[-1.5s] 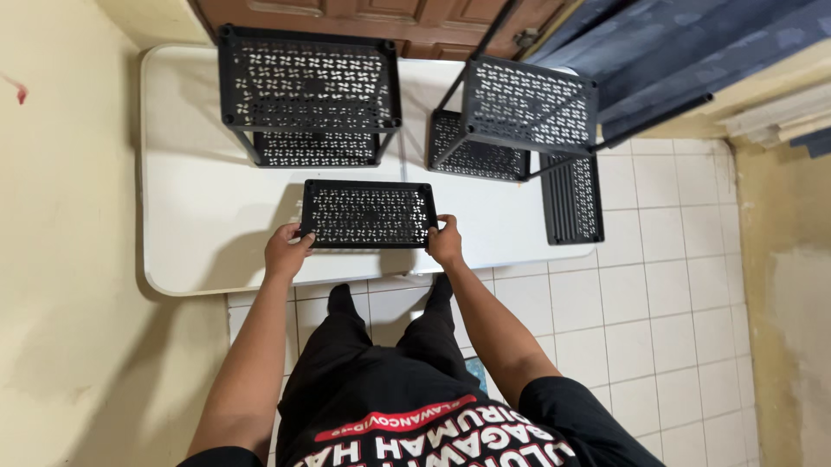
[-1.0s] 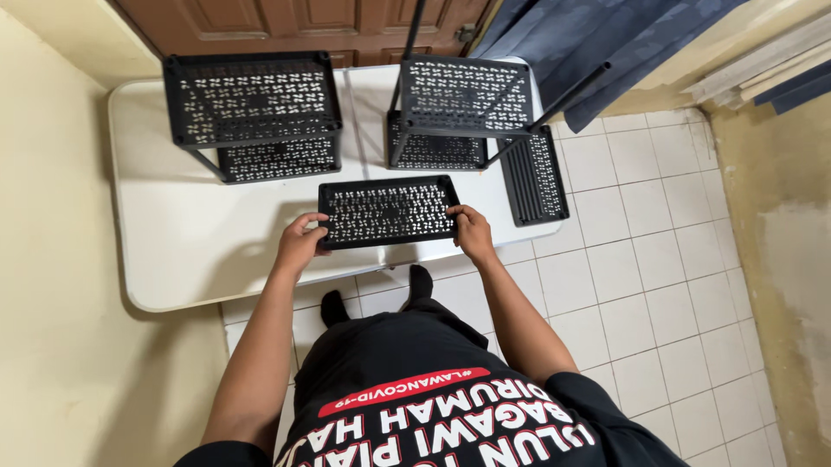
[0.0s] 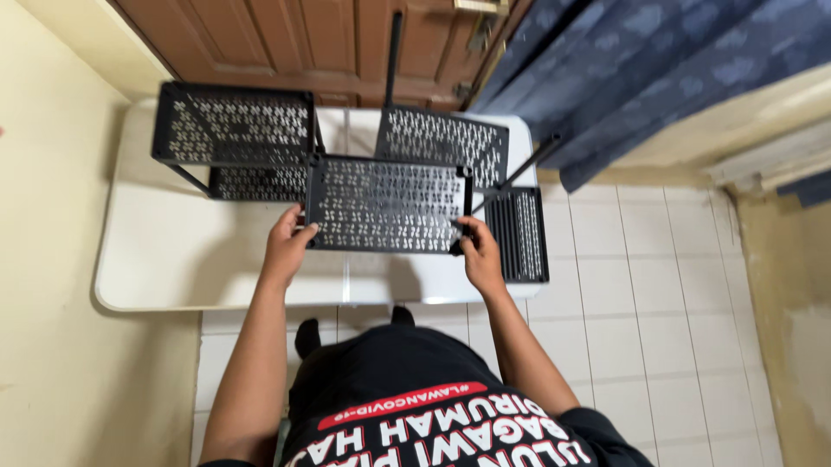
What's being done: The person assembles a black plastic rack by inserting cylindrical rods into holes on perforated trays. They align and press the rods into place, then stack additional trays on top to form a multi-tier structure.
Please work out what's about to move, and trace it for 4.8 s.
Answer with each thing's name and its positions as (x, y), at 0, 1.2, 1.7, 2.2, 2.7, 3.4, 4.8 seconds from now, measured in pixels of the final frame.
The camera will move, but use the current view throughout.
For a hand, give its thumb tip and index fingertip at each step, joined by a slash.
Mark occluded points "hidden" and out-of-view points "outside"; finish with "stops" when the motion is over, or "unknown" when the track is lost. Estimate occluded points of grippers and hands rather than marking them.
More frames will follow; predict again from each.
black perforated tray: (387, 205) (368, 157) (371, 162) (422, 137) (441, 107) (407, 114) (469, 71)
left hand: (316, 227)/(312, 204) (285, 135)/(286, 114) (285, 92)/(293, 101) (341, 59)/(355, 67) (339, 34)/(360, 35) (293, 109)/(284, 86) outside/(393, 12)
right hand: (463, 239)/(459, 222) (459, 187)/(452, 179) (446, 183)/(449, 181) (497, 171)/(513, 151) (518, 157)/(529, 139) (493, 183)/(506, 137) (570, 85)/(577, 50)

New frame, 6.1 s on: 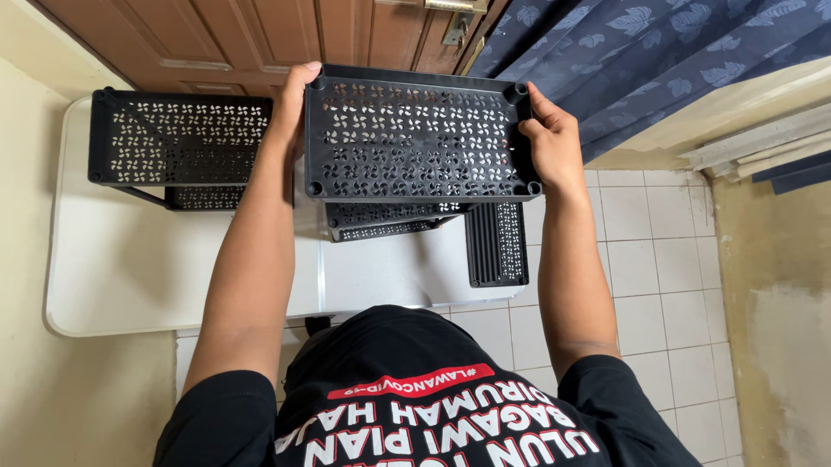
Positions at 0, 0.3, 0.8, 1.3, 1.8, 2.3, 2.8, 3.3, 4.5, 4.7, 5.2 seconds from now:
black perforated tray: (419, 135) (413, 137) (401, 137) (394, 130) (386, 127) (371, 128) (368, 128) (373, 138) (331, 117) stops
bunch of black rods: (483, 244) (483, 244) (483, 244) (483, 244) (483, 244) (483, 244) (483, 244) (483, 244) (483, 244) (483, 244) (492, 223)
left hand: (310, 65)/(325, 82) (309, 66)/(320, 76) (293, 74)/(304, 82) (284, 69)/(296, 80) (279, 61)/(290, 73) (276, 65)/(281, 79) (311, 88)/(289, 63) (472, 211)/(492, 155) (480, 224)/(490, 216) (472, 249)/(481, 246) (460, 256)/(464, 251)
right hand: (525, 128)/(525, 85) (521, 128)/(524, 83) (513, 111)/(515, 68) (510, 98)/(510, 57) (509, 103)/(510, 65) (515, 152)/(489, 148) (509, 155)/(487, 159) (517, 154)/(497, 163) (498, 248)/(497, 243) (496, 259)/(494, 255) (477, 252)/(491, 240)

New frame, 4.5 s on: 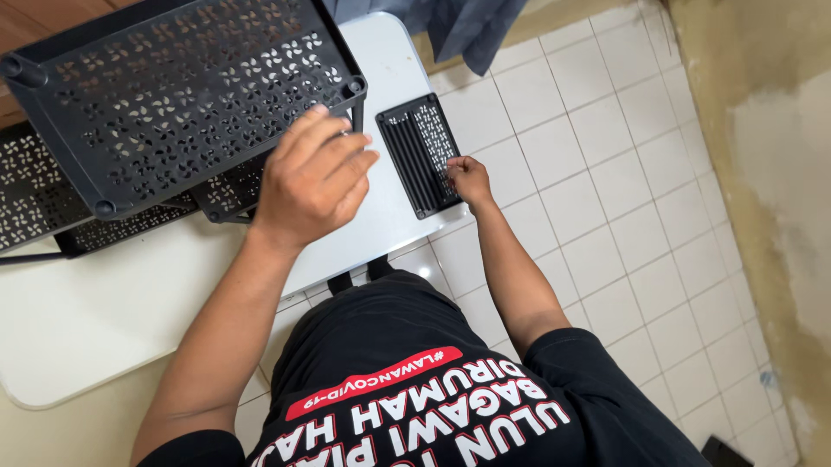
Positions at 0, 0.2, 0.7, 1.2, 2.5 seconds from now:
bunch of black rods: (410, 162) (410, 162) (434, 140) (442, 137) (438, 134)
left hand: (367, 164)/(372, 152) (384, 191)/(391, 184) (399, 195)/(403, 188) (401, 209)/(402, 201) (387, 218)/(389, 209)
right hand: (449, 170)/(447, 164) (453, 181)/(450, 178) (434, 180)/(445, 162) (423, 195)/(440, 173) (425, 194)/(441, 178)

